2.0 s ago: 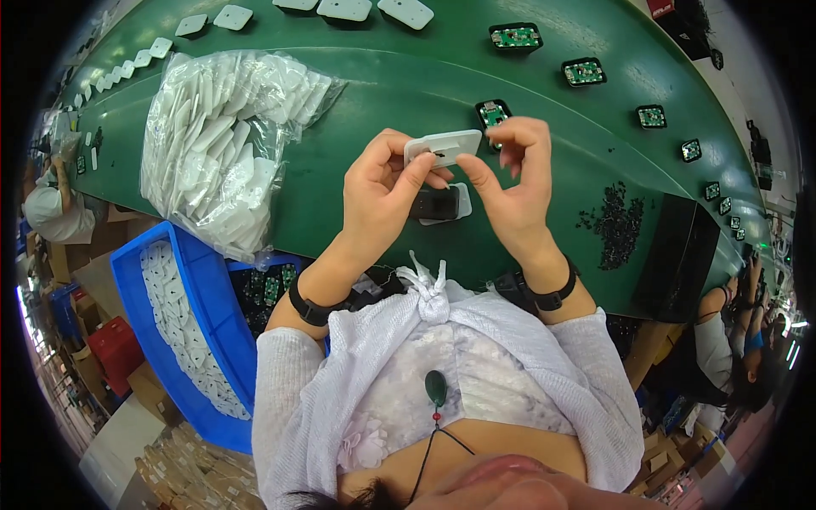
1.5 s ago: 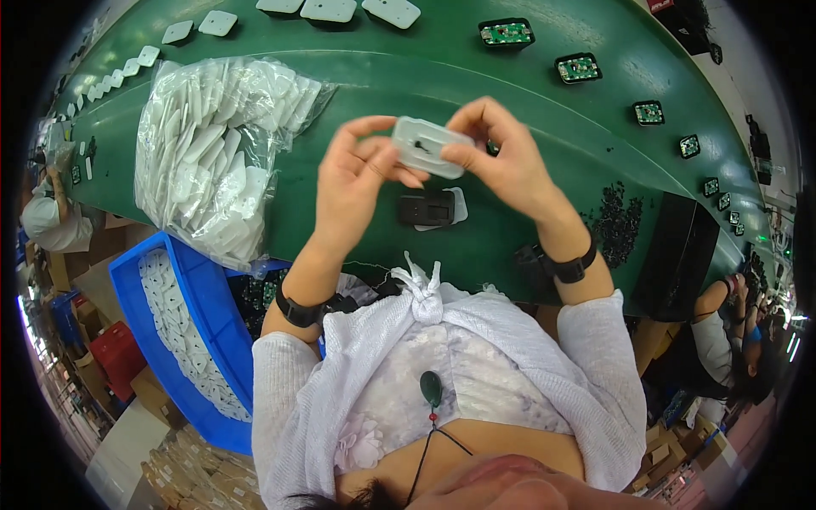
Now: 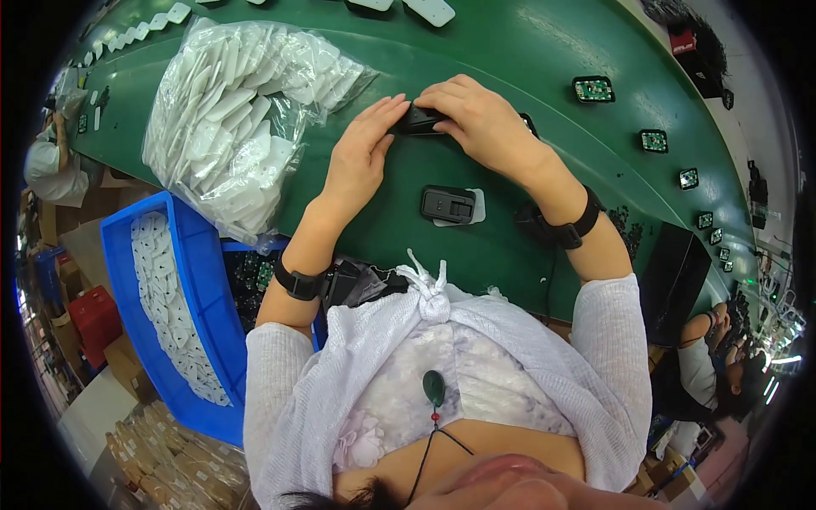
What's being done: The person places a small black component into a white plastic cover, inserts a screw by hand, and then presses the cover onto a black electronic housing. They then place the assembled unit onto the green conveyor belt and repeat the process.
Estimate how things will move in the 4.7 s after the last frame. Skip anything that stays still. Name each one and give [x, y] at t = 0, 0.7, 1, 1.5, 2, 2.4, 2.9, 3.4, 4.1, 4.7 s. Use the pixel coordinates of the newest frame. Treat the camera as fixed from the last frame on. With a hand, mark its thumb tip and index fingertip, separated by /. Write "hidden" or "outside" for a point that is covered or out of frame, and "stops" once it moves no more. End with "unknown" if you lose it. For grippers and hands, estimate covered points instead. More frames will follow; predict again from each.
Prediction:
white plastic cover: [421, 135] [428, 138] [422, 137] [422, 132] [419, 105] [417, 85] [434, 68] [413, 125] [416, 122] [425, 140]
black electronic housing: [421, 120] [430, 118] [425, 121] [422, 120] [415, 75] [421, 96] [416, 99] [411, 102] [424, 136] [461, 97]
left hand: [386, 136]/[406, 101] [392, 146]/[418, 107] [381, 138]/[412, 106] [380, 140]/[412, 109] [400, 92]/[395, 62] [406, 96]/[411, 97] [419, 97]/[420, 90] [397, 127]/[400, 87] [416, 162]/[403, 100] [413, 159]/[414, 106]
right hand: [442, 126]/[423, 103] [457, 133]/[431, 105] [452, 126]/[430, 103] [442, 135]/[423, 110] [420, 68]/[413, 55] [419, 82]/[416, 58] [427, 65]/[423, 38] [418, 101]/[408, 79] [447, 151]/[435, 119] [451, 138]/[446, 127]

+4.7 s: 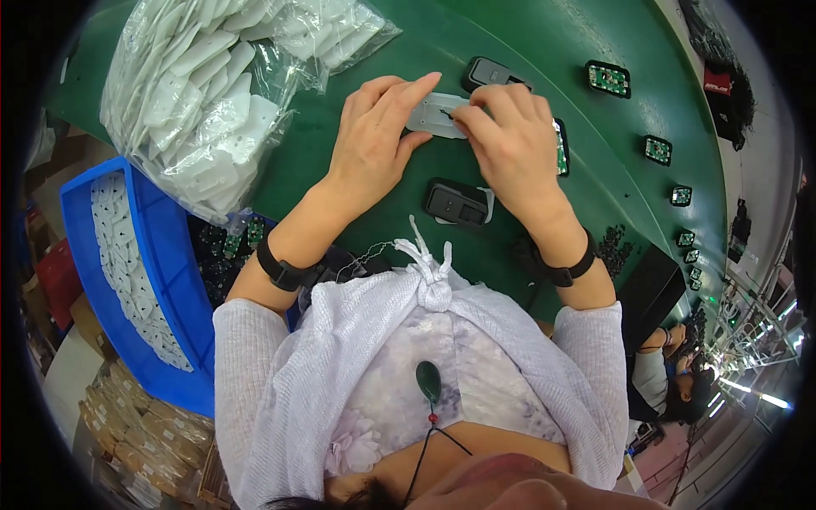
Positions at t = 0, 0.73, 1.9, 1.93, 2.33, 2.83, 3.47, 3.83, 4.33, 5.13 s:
white plastic cover: [440, 116] [440, 117] [436, 119] [435, 119] [436, 119] [436, 121] [439, 119] [405, 134] [424, 123] [465, 101]
black electronic housing: [495, 78] [495, 78] [495, 78] [495, 78] [495, 78] [495, 78] [497, 85] [440, 117] [437, 123] [454, 65]
left hand: [419, 133]/[439, 77] [442, 126]/[431, 128] [418, 128]/[424, 99] [418, 128]/[424, 99] [418, 128]/[424, 99] [417, 130]/[426, 100] [420, 127]/[426, 100] [391, 119]/[412, 87] [404, 140]/[429, 99] [452, 106]/[452, 98]
right hand: [470, 120]/[469, 108] [455, 144]/[456, 135] [467, 124]/[460, 113] [468, 124]/[460, 112] [471, 114]/[467, 107] [465, 120]/[466, 115] [501, 100]/[501, 63] [459, 135]/[447, 97] [452, 138]/[441, 98] [474, 76]/[488, 36]

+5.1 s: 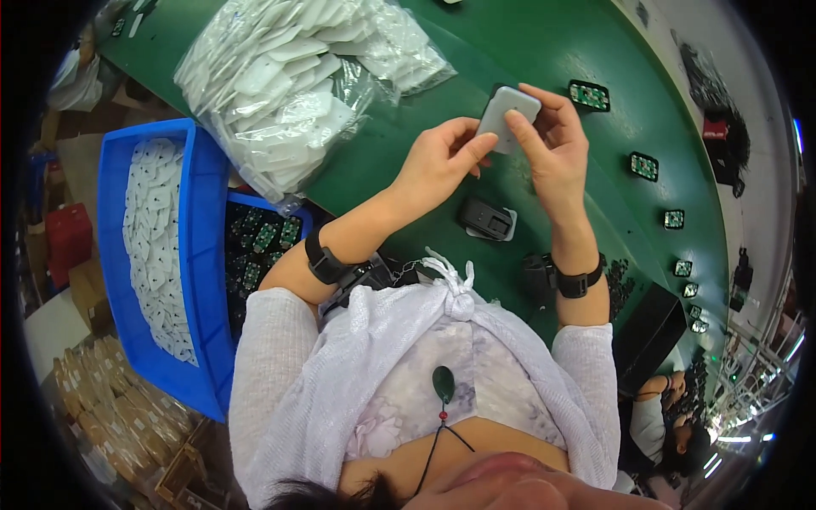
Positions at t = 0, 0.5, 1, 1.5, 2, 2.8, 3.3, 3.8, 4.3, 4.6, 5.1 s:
white plastic cover: [509, 120] [527, 50] [515, 35] stops
black electronic housing: [500, 99] [520, 63] [507, 45] stops
white plastic cover: hidden hidden hidden [350, 78] [458, 146] [511, 163] [510, 156] [504, 151] [504, 171] [498, 145] [463, 133]
black electronic housing: [588, 96] [588, 96] [588, 96] [588, 96] [588, 96] [588, 96] [588, 96] [588, 96] [588, 96] [588, 96] [566, 65]
small black component: hidden hidden hidden hidden hidden hidden [510, 157] [493, 159] [498, 173] [490, 140] [463, 124]
left hand: [490, 139]/[489, 135] [306, 57]/[299, 36] [312, 54]/[300, 46] [355, 82]/[348, 78] [442, 140]/[456, 120] [486, 170]/[519, 162] [494, 160]/[502, 145] [492, 163]/[490, 163] [491, 170]/[490, 170] [470, 130]/[475, 116] [468, 110]/[466, 96]
right hand: [510, 115]/[522, 86] [519, 43]/[519, 32] [539, 24]/[546, 15] [599, 220]/[604, 210] [579, 268]/[586, 263] [524, 174]/[529, 155] [518, 170]/[524, 167] [497, 167]/[504, 168] [498, 179]/[516, 173] [517, 147]/[528, 133] [557, 76]/[570, 51]

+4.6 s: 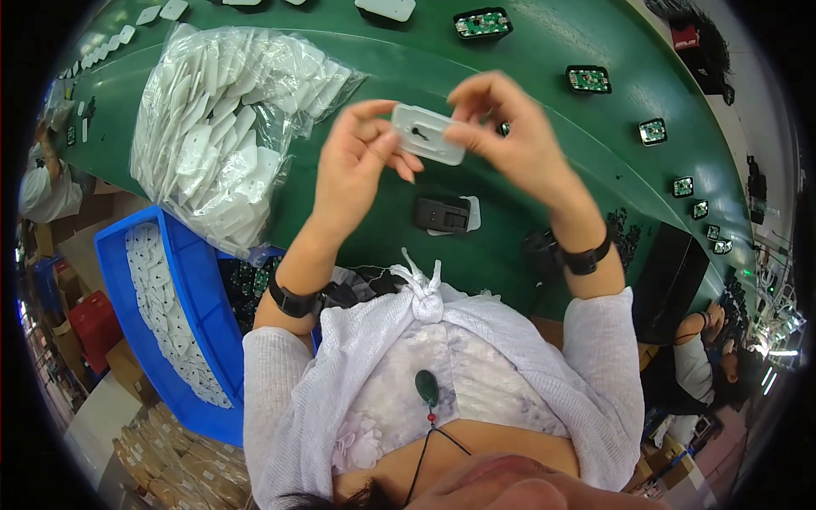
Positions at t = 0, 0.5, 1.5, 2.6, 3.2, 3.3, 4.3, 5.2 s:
white plastic cover: [428, 134] [398, 127] [407, 137] [422, 106] [490, 27] [491, 27] hidden [464, 23]
black electronic housing: [482, 23] [484, 16] [413, 118] [406, 83] [484, 42] [484, 42] hidden [454, 35]
white plastic cover: hidden hidden hidden hidden hidden hidden [320, 143] [463, 155]
small black component: [418, 131] [396, 120] hidden hidden hidden hidden hidden hidden
left hand: [393, 129]/[397, 110] [397, 103]/[389, 90] [373, 132]/[395, 97] [407, 122]/[410, 111] [251, 133]/[237, 116] [253, 131]/[237, 114] [314, 137]/[313, 119] [459, 168]/[469, 143]
right hand: [448, 129]/[457, 109] [483, 30]/outside [436, 126]/[421, 98] [422, 101]/[424, 66] [486, 16]/[489, 5] [487, 15]/[489, 6] [586, 209]/[592, 198] [492, 159]/[492, 139]

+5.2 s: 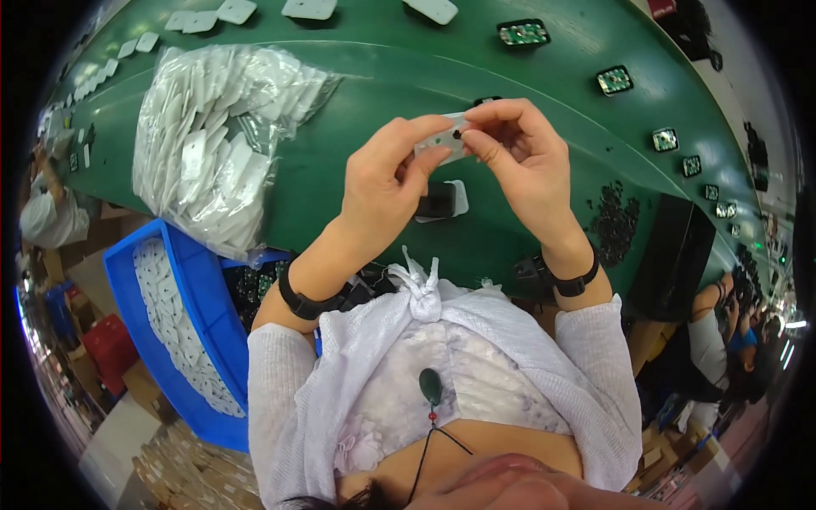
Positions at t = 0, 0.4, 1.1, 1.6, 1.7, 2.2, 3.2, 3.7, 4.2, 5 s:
white plastic cover: [441, 138] [442, 130] [426, 122] [423, 138] [428, 140] [432, 159] [435, 152] [437, 151] [421, 137] [422, 134]
small black component: [456, 134] [437, 137] [416, 136] [420, 150] hidden hidden [425, 157] [429, 158] [416, 146] [417, 149]
left hand: [439, 151]/[446, 125] [426, 144]/[434, 131] [416, 143]/[419, 140] [412, 152]/[413, 154] [414, 153]/[414, 153] [420, 166]/[418, 167] [421, 164]/[423, 159] [418, 163]/[422, 157] [412, 155]/[410, 155] [415, 158]/[413, 152]
right hand: [470, 138]/[467, 117] [449, 138]/[457, 130] [428, 140]/[440, 137] [431, 148]/[453, 124] [428, 153]/[446, 133] [432, 169]/[447, 157] [435, 167]/[446, 148] [438, 166]/[446, 144] [438, 158]/[441, 141] [431, 150]/[436, 141]

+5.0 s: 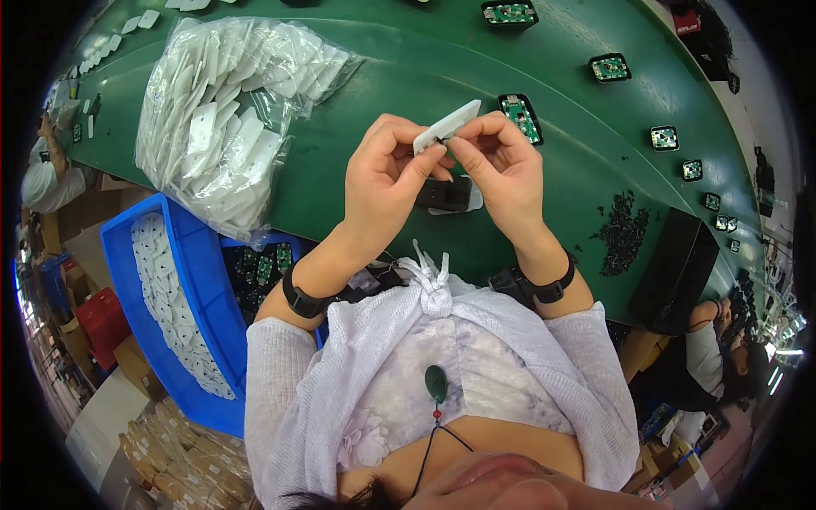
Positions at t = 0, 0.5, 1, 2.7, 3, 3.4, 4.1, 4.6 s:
white plastic cover: [446, 126] [442, 133] [455, 138] hidden hidden [438, 85] [494, 21] [499, 4]
black electronic housing: [509, 14] [509, 14] [509, 14] [408, 102] [401, 99] [409, 68] [475, 5] [489, 14]
left hand: [438, 149]/[437, 144] [432, 145]/[430, 148] [425, 140]/[431, 133] [384, 125]/[414, 88] [388, 131]/[412, 90] [424, 95]/[409, 79] [266, 119]/[260, 104] [227, 108]/[194, 125]
right hand: [454, 143]/[460, 134] [462, 142]/[479, 126] [453, 143]/[467, 131] [452, 116]/[425, 90] [458, 112]/[422, 90] [449, 77]/[444, 52] [492, 9]/outside outside

